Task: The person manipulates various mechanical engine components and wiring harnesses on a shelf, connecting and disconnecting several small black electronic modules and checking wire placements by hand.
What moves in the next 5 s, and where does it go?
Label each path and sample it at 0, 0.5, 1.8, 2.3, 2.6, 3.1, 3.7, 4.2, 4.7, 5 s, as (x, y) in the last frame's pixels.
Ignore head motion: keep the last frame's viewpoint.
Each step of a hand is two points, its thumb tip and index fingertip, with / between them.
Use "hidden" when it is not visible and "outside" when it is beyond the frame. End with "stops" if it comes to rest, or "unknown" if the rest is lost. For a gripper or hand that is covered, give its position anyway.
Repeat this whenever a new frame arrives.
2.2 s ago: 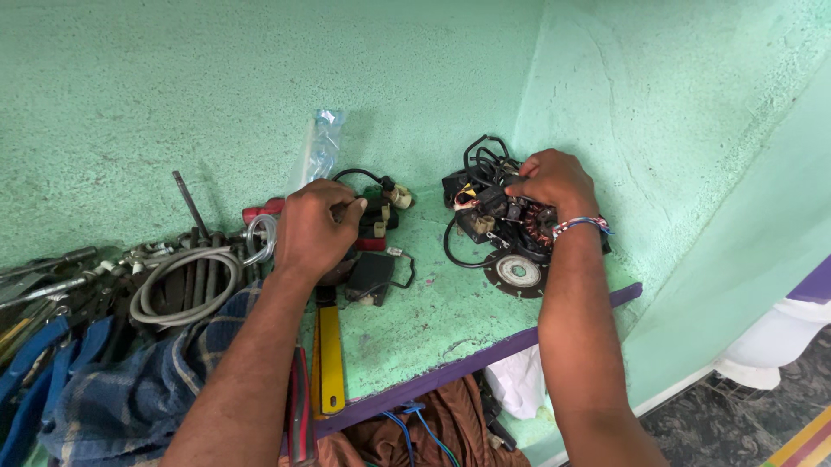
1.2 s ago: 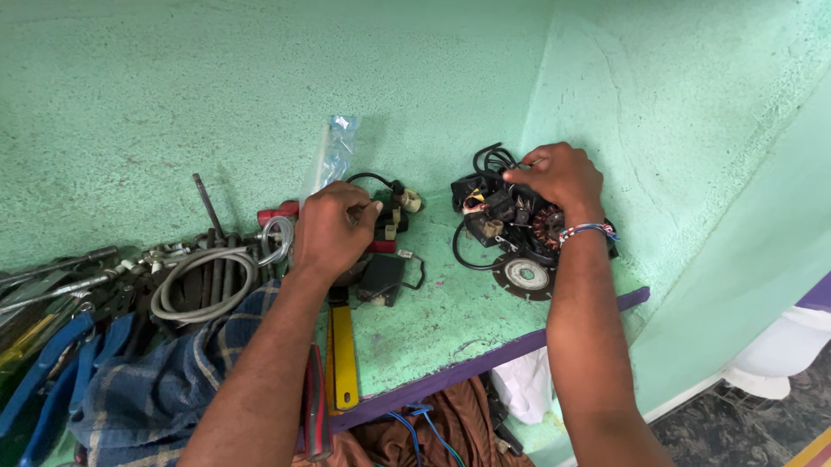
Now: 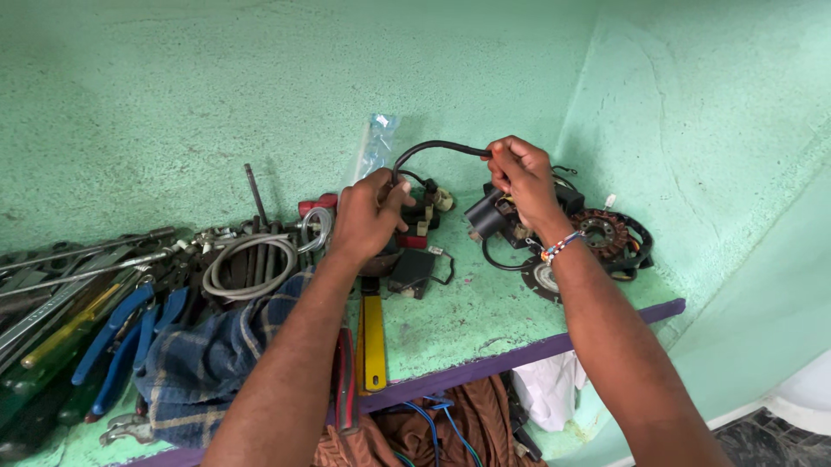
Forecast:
black ignition coil with thick curved cable: (487, 214) (459, 224) (453, 197) (436, 189) (419, 199) stops
clear and blue plastic packet: (377, 145) (377, 145) (350, 139) (360, 142) (373, 147) (367, 143) (373, 144) stops
left hand: (406, 188)/(401, 192) (385, 170)/(379, 170) (362, 179)/(349, 168) (362, 185)/(355, 172) (377, 195)/(364, 171) (384, 189)/(363, 172) (388, 196)/(366, 176) (391, 189)/(368, 167) (392, 182)/(379, 176) (395, 185)/(383, 187)
right hand: (496, 146)/(488, 161) (462, 185)/(465, 148) (447, 200)/(482, 148) (436, 199)/(461, 140) (435, 197)/(451, 158) (434, 200)/(425, 183) (432, 200)/(427, 186) (455, 198)/(441, 180) (572, 160)/(579, 158) (550, 199)/(567, 186)

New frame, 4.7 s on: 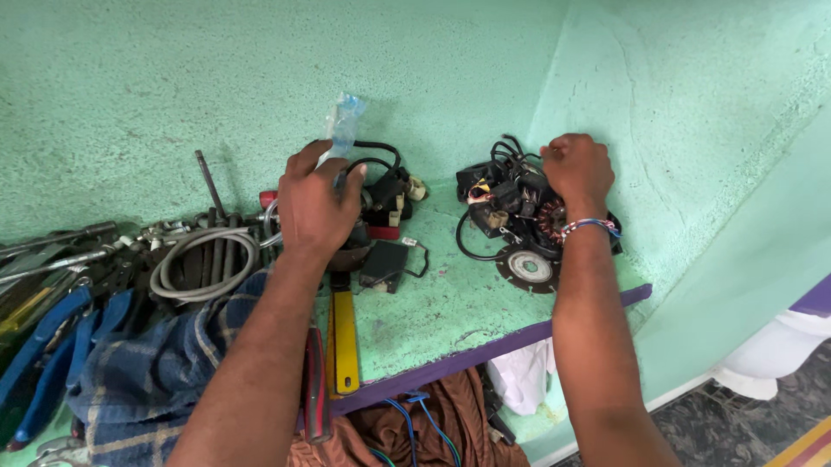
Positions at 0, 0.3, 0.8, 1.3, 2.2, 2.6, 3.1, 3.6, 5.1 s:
clear and blue plastic packet: (341, 127) (341, 129) (344, 127) (337, 129) (337, 129) (337, 129) (337, 129) (338, 129) (287, 115)
black square module with several thin leads: (534, 184) (531, 183) (533, 170) (522, 122) (402, 195) (395, 204) (395, 212) (417, 170) (358, 165)
left hand: (361, 172)/(346, 166) (364, 176)/(351, 177) (367, 178)/(354, 179) (378, 187)/(369, 181) (378, 186)/(371, 168) (360, 175)/(355, 166) (378, 198)/(371, 185) (346, 154)/(345, 175) (305, 158)/(299, 162)
right hand: (545, 149)/(552, 147) (523, 188)/(540, 175) (529, 158)/(544, 153) (524, 114)/(534, 101) (393, 218)/(391, 174) (390, 227)/(385, 183) (397, 232)/(375, 175) (407, 190)/(414, 140) (369, 179)/(361, 122)

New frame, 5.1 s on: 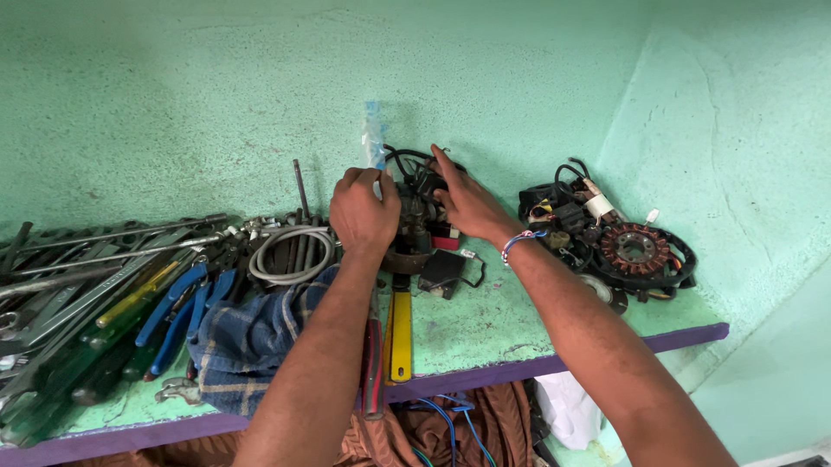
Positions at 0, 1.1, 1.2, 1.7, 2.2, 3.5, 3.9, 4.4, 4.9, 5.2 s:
clear and blue plastic packet: (374, 136) (375, 140) (375, 139) (370, 137) (371, 138) (356, 142) stops
white ignition coil with looped black cable: (599, 206) (599, 206) (599, 206) (599, 206) hidden (478, 191) (481, 191) (469, 206) (454, 214) (453, 218)
left hand: (386, 173)/(380, 177) (392, 183)/(388, 181) (394, 183)/(389, 180) (397, 186)/(395, 186) (401, 187)/(398, 187) (424, 173)/(422, 167) (432, 187)/(424, 181) (429, 183)/(427, 179) (422, 179)/(407, 146) (419, 176)/(411, 160)
right hand: (438, 196)/(436, 144) (450, 203)/(438, 156) (454, 198)/(445, 159) (580, 187)/(595, 183) (584, 208)/(579, 197) (488, 171)/(477, 163) (487, 160)/(468, 162) (469, 177)/(444, 169) (451, 187)/(434, 200) (451, 189)/(435, 201)

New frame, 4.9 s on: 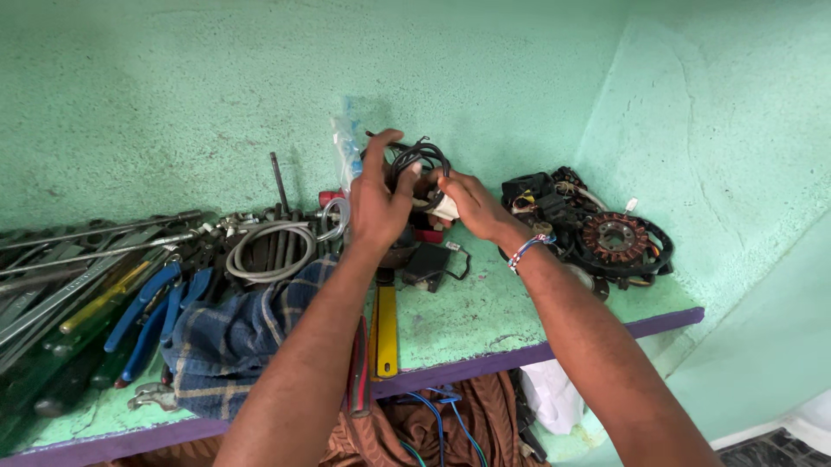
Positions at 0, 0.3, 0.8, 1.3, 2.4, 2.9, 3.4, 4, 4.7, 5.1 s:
clear and blue plastic packet: (345, 136) (345, 136) (345, 136) (345, 136) (345, 136) (356, 137) (363, 149) (353, 145) (347, 143) (346, 142)
white ignition coil with looped black cable: (445, 206) (445, 210) (443, 211) (456, 188) (440, 203) (429, 209) (431, 213) (432, 197) (397, 227) (398, 228)
left hand: (412, 171)/(395, 138) (408, 168)/(400, 153) (390, 158)/(381, 145) (408, 171)/(399, 155) (401, 170)/(397, 155) (374, 151)/(366, 145) (362, 146)/(353, 143) (363, 146)/(360, 147) (369, 178)/(364, 170) (369, 181)/(365, 176)
right hand: (441, 179)/(424, 192) (440, 181)/(424, 194) (434, 176)/(425, 147) (462, 155)/(465, 119) (403, 216)/(423, 151) (402, 226)/(425, 137) (400, 233)/(414, 143) (412, 213)/(431, 173) (405, 244)/(412, 217) (407, 243)/(414, 223)

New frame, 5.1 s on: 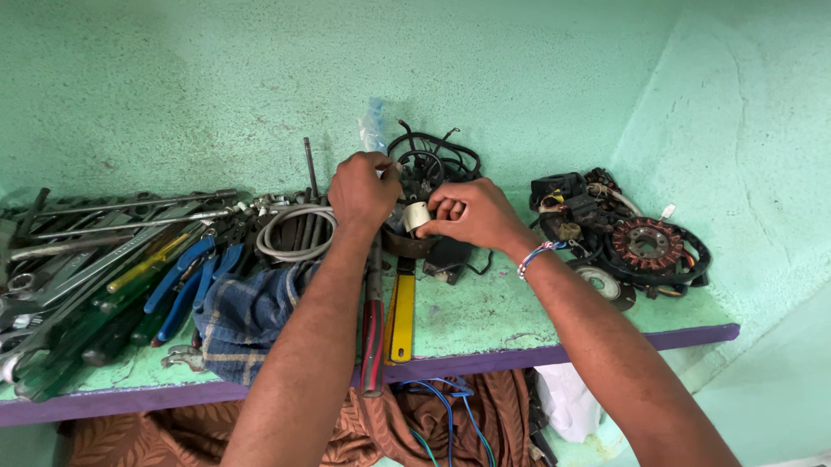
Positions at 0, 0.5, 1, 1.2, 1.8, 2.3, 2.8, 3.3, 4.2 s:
black ignition coil with yellow terminal and cable: (580, 206) (580, 206) (580, 206) (580, 206) (580, 206) (580, 206) (580, 206) (576, 199) (569, 186)
left hand: (393, 169)/(389, 164) (393, 162)/(392, 151) (410, 172)/(413, 171) (409, 173)/(413, 175) (418, 184)/(418, 183) (421, 185)/(423, 186) (425, 191)/(424, 192) (426, 190)/(426, 190) (446, 192)/(450, 169)
right hand: (425, 233)/(434, 214) (456, 173)/(466, 177) (480, 222)/(481, 224) (473, 229)/(471, 230) (499, 219)/(487, 212) (511, 185)/(506, 181) (457, 272)/(469, 252) (538, 220)/(536, 215) (556, 194)/(573, 168)

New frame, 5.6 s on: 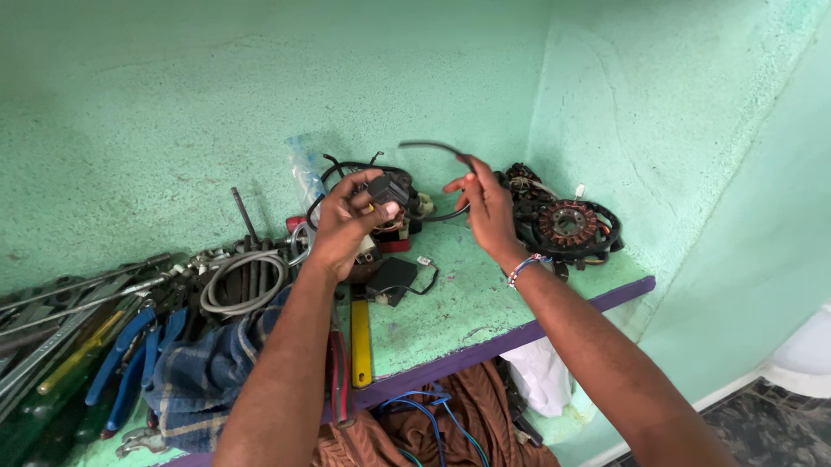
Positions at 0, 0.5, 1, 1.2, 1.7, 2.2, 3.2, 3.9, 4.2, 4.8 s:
black ignition coil with yellow terminal and cable: (387, 192) (405, 202) (412, 213) (412, 211) (443, 207) (438, 232) (428, 233) (423, 243) (423, 243) (412, 251)
left hand: (395, 208)/(382, 172) (414, 223)/(403, 191) (420, 229)/(404, 198) (414, 213)/(394, 200) (403, 196)/(393, 201) (410, 211)/(396, 207) (412, 226)/(399, 219) (411, 228)/(398, 222) stops
right hand: (468, 175)/(459, 156) (444, 197)/(430, 184) (423, 220)/(411, 187) (421, 232)/(417, 189) (447, 218)/(448, 195) (433, 245)/(438, 227) (433, 249)/(432, 214) (418, 253)/(451, 249) (419, 252)/(447, 245) (429, 217)/(442, 233)

